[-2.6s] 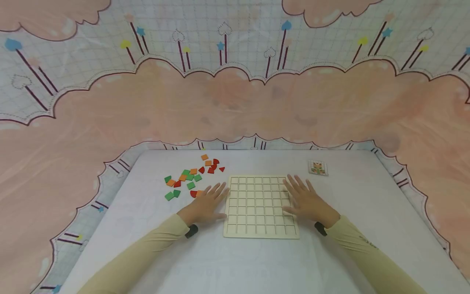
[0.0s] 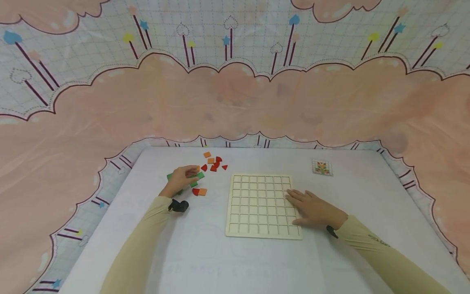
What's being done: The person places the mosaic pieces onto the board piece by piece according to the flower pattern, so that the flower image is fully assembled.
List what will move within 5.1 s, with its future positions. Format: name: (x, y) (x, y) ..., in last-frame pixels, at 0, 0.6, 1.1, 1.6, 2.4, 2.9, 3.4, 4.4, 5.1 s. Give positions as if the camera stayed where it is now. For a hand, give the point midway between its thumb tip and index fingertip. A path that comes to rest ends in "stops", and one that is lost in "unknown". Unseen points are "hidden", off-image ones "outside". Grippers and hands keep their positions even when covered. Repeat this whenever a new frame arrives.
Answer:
red triangle mosaic piece: (225, 167) (225, 167) (225, 167) (225, 168) (226, 168) (226, 168) (226, 167) (258, 179) (263, 185)
left hand: (195, 173) (216, 166) (221, 167) (222, 168) (224, 169) (222, 169) (223, 169) (255, 181) (259, 186)

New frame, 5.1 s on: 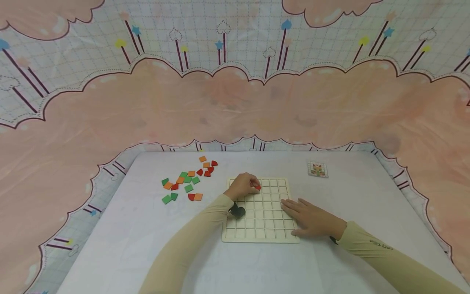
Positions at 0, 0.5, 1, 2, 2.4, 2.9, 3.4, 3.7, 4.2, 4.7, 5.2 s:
left hand: (255, 189) (254, 187) (256, 189) (216, 166) (197, 170) (197, 172) (197, 172) (197, 173) (200, 175) stops

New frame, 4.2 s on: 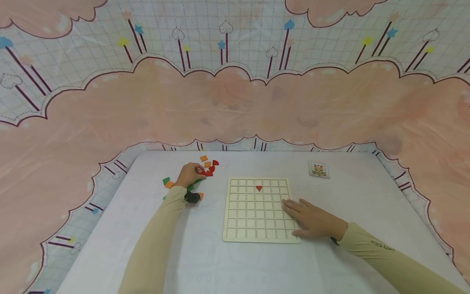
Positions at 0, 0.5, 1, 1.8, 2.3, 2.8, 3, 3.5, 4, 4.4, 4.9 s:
red quarter-circle mosaic piece: (204, 173) (204, 176) (204, 176) (216, 175) (242, 182) (251, 188) stops
left hand: (201, 174) (199, 175) (199, 177) (211, 176) (237, 183) (245, 189) (245, 190) (244, 189) (249, 188) (252, 185) (222, 170)

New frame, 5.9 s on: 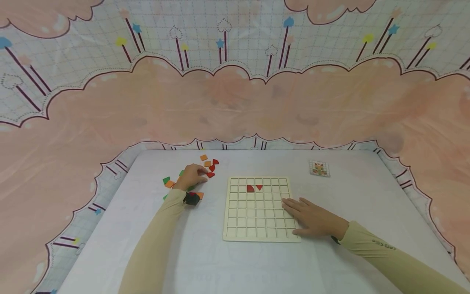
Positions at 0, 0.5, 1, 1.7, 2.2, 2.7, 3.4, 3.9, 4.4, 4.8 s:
red quarter-circle mosaic piece: (211, 175) (214, 177) (214, 176) (217, 177) (219, 177) (219, 177) (220, 176) (220, 177) (221, 173) (235, 169)
left hand: (203, 177) (207, 179) (211, 177) (211, 178) (213, 179) (216, 178) (217, 177) (216, 178) (217, 174) (231, 170)

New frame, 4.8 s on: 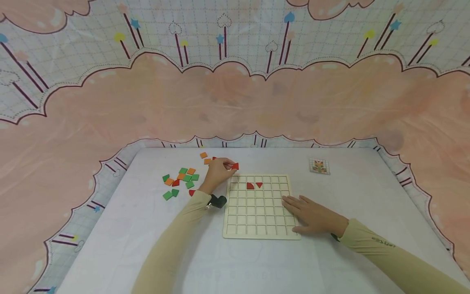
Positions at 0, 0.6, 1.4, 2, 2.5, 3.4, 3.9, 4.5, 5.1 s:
red quarter-circle mosaic piece: (235, 167) (262, 179) (268, 185) stops
left hand: (231, 168) (257, 180) (264, 186) (263, 185) (261, 186) (203, 166) (196, 184) (196, 193) (196, 193)

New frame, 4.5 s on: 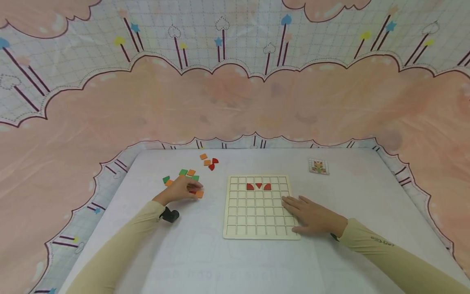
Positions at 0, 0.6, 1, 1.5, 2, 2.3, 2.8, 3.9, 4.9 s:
orange square mosaic piece: (199, 194) (199, 194) (199, 194) (206, 190) (228, 191) (240, 193) (249, 195) stops
left hand: (196, 194) (196, 194) (194, 194) (202, 190) (224, 192) (235, 194) (244, 196) (244, 195) (205, 174)

